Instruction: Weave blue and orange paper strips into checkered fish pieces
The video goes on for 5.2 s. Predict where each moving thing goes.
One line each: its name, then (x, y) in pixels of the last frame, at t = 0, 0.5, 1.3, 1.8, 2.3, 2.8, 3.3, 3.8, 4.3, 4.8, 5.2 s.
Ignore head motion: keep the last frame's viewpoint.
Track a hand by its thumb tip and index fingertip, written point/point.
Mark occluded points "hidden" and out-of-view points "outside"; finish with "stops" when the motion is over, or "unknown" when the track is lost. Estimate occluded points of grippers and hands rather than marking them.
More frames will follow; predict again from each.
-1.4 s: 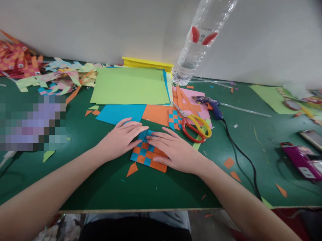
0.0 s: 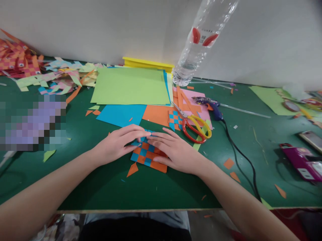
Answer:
dark blue hot glue gun: (211, 104) (211, 104) (211, 104) (208, 102) (192, 93) (166, 113) (160, 118) (157, 120) stops
left hand: (138, 143)/(149, 135) (134, 151)/(145, 153) (134, 151)/(145, 152) (137, 155)/(143, 156) (138, 155)/(141, 158) stops
right hand: (153, 160)/(147, 145) (153, 159)/(147, 143) (215, 111)/(221, 108) (213, 105)/(215, 108) (209, 101)/(207, 99) (175, 127)/(183, 114) (171, 130)/(174, 116) (170, 131)/(169, 117) stops

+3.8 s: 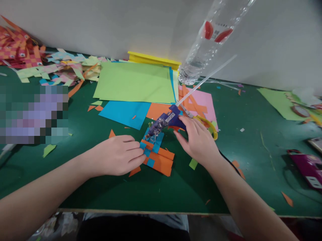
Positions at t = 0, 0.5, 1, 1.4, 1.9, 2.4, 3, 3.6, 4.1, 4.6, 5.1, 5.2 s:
dark blue hot glue gun: (169, 120) (169, 119) (168, 120) (168, 120) (169, 119) (169, 119) (170, 118) (171, 118) (176, 116) (181, 113) (187, 110) (188, 109)
left hand: (140, 156)/(143, 160) (140, 156)/(143, 159) (140, 155)/(141, 158) (140, 156)/(143, 160) (140, 155)/(142, 159) (140, 156)/(143, 160) (141, 156)/(143, 158) (140, 156)/(144, 159) (141, 156)/(144, 159) (140, 154)/(144, 157) (142, 155)/(150, 155) (142, 154)/(149, 155)
right hand: (176, 131)/(176, 117) (177, 131)/(177, 116) (178, 131)/(176, 117) (178, 130)/(177, 117) (178, 129)/(179, 117) (178, 130)/(180, 118) (179, 129)/(179, 117) (176, 131)/(180, 117) (177, 129)/(183, 113) (180, 126)/(188, 111) (183, 124)/(194, 110) (185, 123)/(195, 109)

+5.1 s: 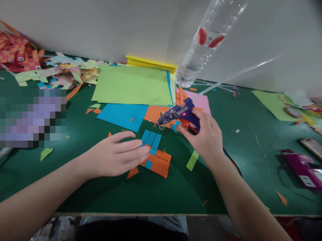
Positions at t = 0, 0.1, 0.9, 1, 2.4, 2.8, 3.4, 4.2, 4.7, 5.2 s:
dark blue hot glue gun: (182, 112) (183, 112) (220, 105) (220, 105) (220, 109) stops
scissors with red and yellow handles: (192, 125) (192, 125) (192, 125) (192, 125) (193, 126) (193, 126) (187, 134) (178, 150) (182, 144) (179, 145)
left hand: (140, 157)/(147, 156) (139, 156)/(146, 156) (142, 162)/(146, 161) (143, 162)/(146, 161) (142, 158)/(147, 161) (142, 160)/(145, 161) (138, 153)/(137, 157) (139, 155)/(132, 154) stops
right hand: (180, 126)/(190, 112) (181, 125)/(191, 111) (215, 112)/(228, 108) (216, 113)/(229, 109) (195, 133)/(201, 135) (195, 132)/(204, 135) (195, 144)/(192, 134) (192, 156)/(191, 150) (194, 152)/(199, 146) (191, 154)/(194, 148)

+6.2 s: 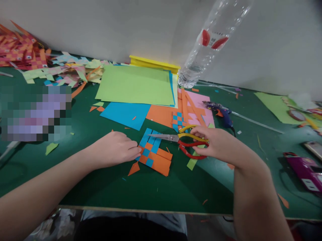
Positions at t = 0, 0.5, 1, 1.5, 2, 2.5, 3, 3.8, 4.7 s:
scissors with red and yellow handles: (184, 139) (185, 140) (187, 140) (191, 133) (189, 136) (186, 137) (187, 136) (197, 124) (201, 123)

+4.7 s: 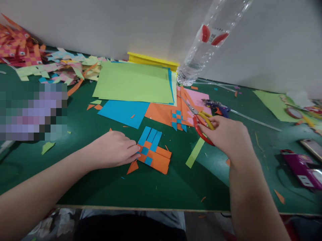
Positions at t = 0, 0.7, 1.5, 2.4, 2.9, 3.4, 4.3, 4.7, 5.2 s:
scissors with red and yellow handles: (200, 120) (188, 126) stops
left hand: (141, 154)/(133, 152) (140, 154)/(134, 151) (136, 138)/(129, 141) (141, 148)/(134, 149) (138, 143)/(128, 146) (139, 145)/(129, 149) (139, 146)/(139, 147) (139, 146)/(134, 149) (137, 144)/(140, 148)
right hand: (198, 123)/(206, 126) (187, 129)/(198, 124) (161, 156)/(162, 151) (163, 155)/(160, 150) (166, 150)/(156, 150) stops

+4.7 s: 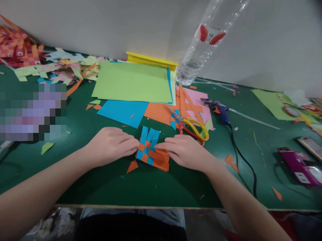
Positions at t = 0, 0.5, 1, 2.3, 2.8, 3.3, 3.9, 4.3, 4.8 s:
blue and orange woven paper piece with loose strip ends: (151, 149) (151, 150) (154, 146) (146, 139) (147, 141) (148, 141) (148, 138) stops
left hand: (138, 145)/(133, 148) (136, 143)/(139, 147) (137, 142)/(139, 142) (137, 133)/(130, 142) (138, 137)/(143, 134) (138, 140)/(144, 132) (142, 138)/(144, 130) (140, 141)/(146, 139) (143, 143)/(146, 139)
right hand: (166, 148)/(156, 149) (166, 147)/(156, 150) (184, 131)/(174, 130) (187, 128)/(178, 127) (185, 127)/(177, 127) (183, 130)/(174, 130) (185, 129)/(176, 129) (163, 154)/(157, 154) (159, 159)/(153, 153)

